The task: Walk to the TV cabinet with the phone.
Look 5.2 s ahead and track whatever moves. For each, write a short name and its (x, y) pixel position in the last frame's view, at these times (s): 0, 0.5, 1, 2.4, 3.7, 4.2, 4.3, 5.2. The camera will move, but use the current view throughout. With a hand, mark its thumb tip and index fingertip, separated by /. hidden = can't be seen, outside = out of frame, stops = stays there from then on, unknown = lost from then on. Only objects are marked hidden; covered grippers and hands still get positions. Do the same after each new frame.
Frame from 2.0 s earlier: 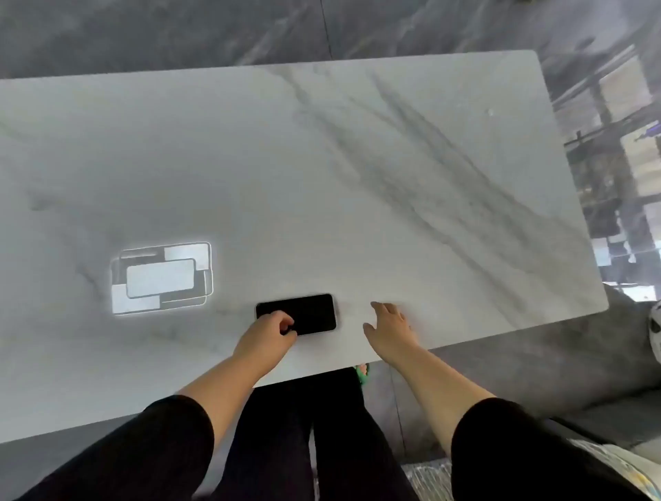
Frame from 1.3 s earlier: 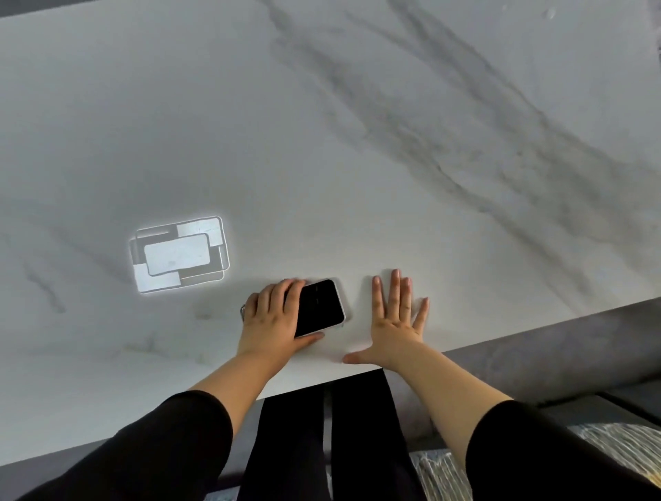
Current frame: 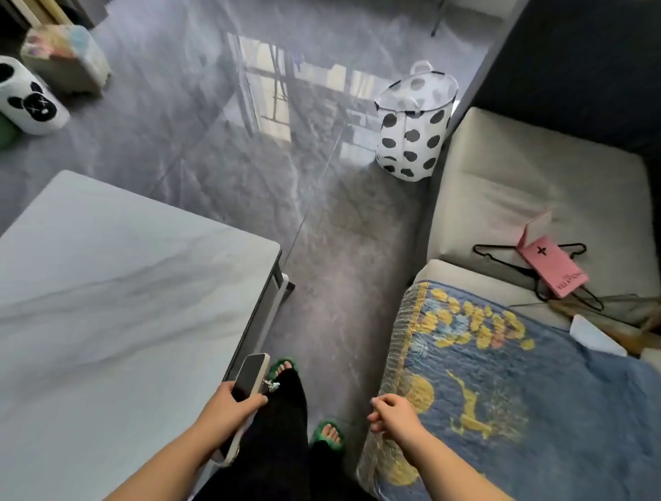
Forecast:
black smartphone in a light case: (241, 403) (272, 216) (290, 131) outside outside outside outside outside
left hand: (266, 397)/(246, 395) (291, 213)/(279, 227) (302, 115)/(296, 142) outside/(8, 78) outside outside outside outside
right hand: (376, 404)/(373, 412) (388, 219)/(387, 222) (386, 130)/(388, 133) (22, 22)/(29, 25) outside outside outside outside

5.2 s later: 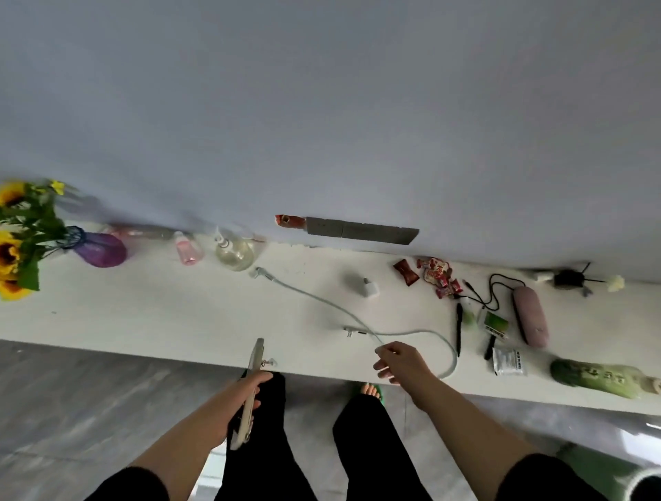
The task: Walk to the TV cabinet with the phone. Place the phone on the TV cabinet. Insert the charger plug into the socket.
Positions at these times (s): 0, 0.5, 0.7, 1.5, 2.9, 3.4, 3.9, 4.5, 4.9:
black smartphone in a light case: (248, 394) (245, 315) (266, 306) (266, 307) (258, 308) stops
white charger plug: (370, 288) (370, 288) (370, 288) (370, 288) (364, 289) (337, 278) (319, 260) (322, 239) (319, 238)
left hand: (274, 376)/(268, 388) (262, 328)/(251, 325) (275, 326)/(267, 309) (278, 330)/(266, 298) (369, 292)/(365, 290) (344, 275)/(338, 272) (329, 260)/(328, 255) (331, 236)/(328, 244) (327, 235)/(325, 239)
right hand: (379, 353)/(376, 358) (312, 330)/(313, 329) (299, 332)/(324, 305) (283, 350)/(322, 307) (354, 325)/(380, 301) (350, 306)/(368, 291) (333, 304)/(356, 283) (331, 309)/(355, 284) (331, 310)/(355, 283)

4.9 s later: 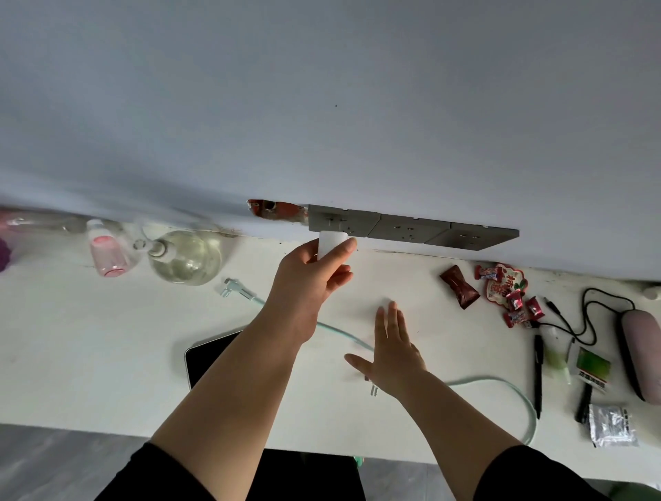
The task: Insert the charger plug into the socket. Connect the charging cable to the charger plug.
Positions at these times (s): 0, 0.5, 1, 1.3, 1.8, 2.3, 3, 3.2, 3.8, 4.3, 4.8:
pale green charging cable: (475, 378) (475, 378) (475, 378) (475, 378) (475, 378) (475, 378) (368, 342) (368, 344) (361, 349) (367, 352) (364, 358)
left hand: (349, 239)/(344, 246) (332, 238)/(334, 248) (338, 234)/(337, 242) (338, 229)/(336, 237) (336, 233)/(339, 236) (287, 273)/(290, 277) (270, 282)/(262, 274) (303, 281)/(298, 266) (330, 278)/(338, 277) (333, 270)/(342, 272) (333, 269)/(342, 275)

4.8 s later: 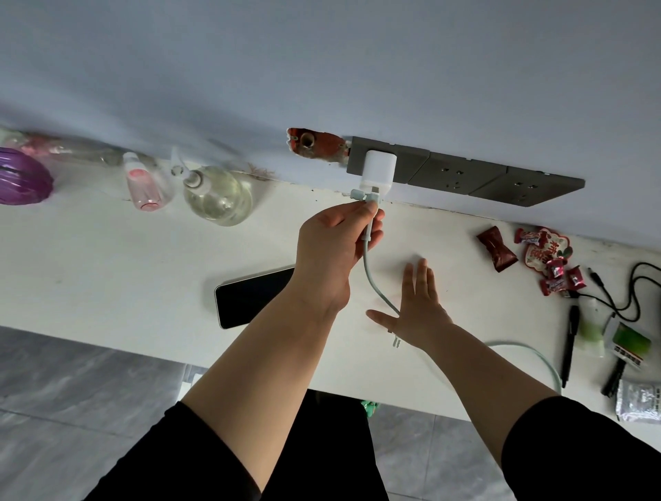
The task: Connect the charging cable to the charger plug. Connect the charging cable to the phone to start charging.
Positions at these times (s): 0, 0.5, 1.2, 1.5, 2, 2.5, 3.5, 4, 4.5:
black smartphone in a light case: (258, 294) (258, 294) (258, 294) (258, 294) (258, 294) (258, 294) (241, 298) (181, 362) (228, 339)
pale green charging cable: (393, 307) (394, 307) (419, 343) (445, 378) (470, 400) (453, 407) (215, 438) (169, 325) (173, 331)
left hand: (374, 207)/(385, 211) (375, 203)/(383, 207) (388, 230)/(383, 222) (386, 323)/(383, 306) (393, 339)/(393, 336) (317, 367)/(326, 367) (117, 333)/(165, 327) (92, 335)/(153, 332) (88, 303)/(155, 295)
right hand: (367, 311)/(411, 261) (367, 310)/(411, 262) (376, 327)/(408, 262) (404, 365)/(418, 292) (400, 356)/(420, 296) (322, 329)/(313, 317) (246, 342)/(255, 277) (127, 409)/(215, 318) (257, 304)/(201, 315)

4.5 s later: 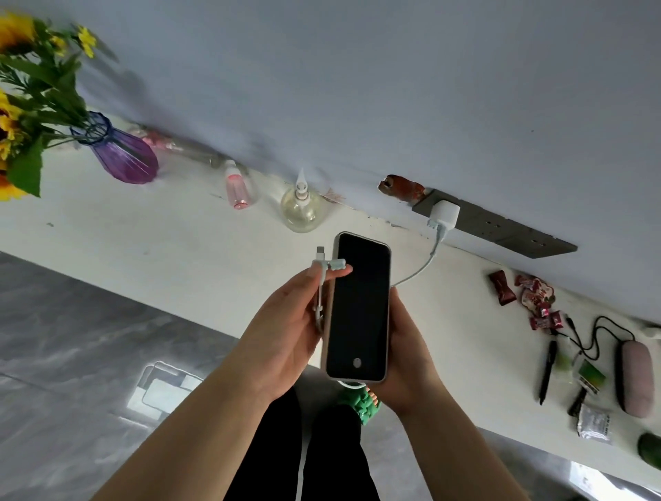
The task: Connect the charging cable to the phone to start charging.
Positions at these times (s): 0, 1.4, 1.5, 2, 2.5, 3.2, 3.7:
black smartphone in a light case: (358, 307) (388, 221) (389, 221) (394, 224) (406, 227) (501, 356) (465, 341)
pale green charging cable: (403, 281) (344, 382) (346, 382) (348, 380) (360, 374) (374, 335) (368, 328)
left hand: (318, 263)/(350, 266) (365, 287)/(382, 309) (366, 286)/(383, 308) (370, 285)/(389, 308) (388, 292)/(402, 315) (483, 303)/(498, 322) (449, 312)/(466, 326)
right hand: (383, 286)/(335, 289) (417, 196)/(380, 194) (417, 195)/(375, 189) (425, 199)/(374, 194) (445, 204)/(383, 198) (541, 351)/(491, 340) (486, 340)/(464, 336)

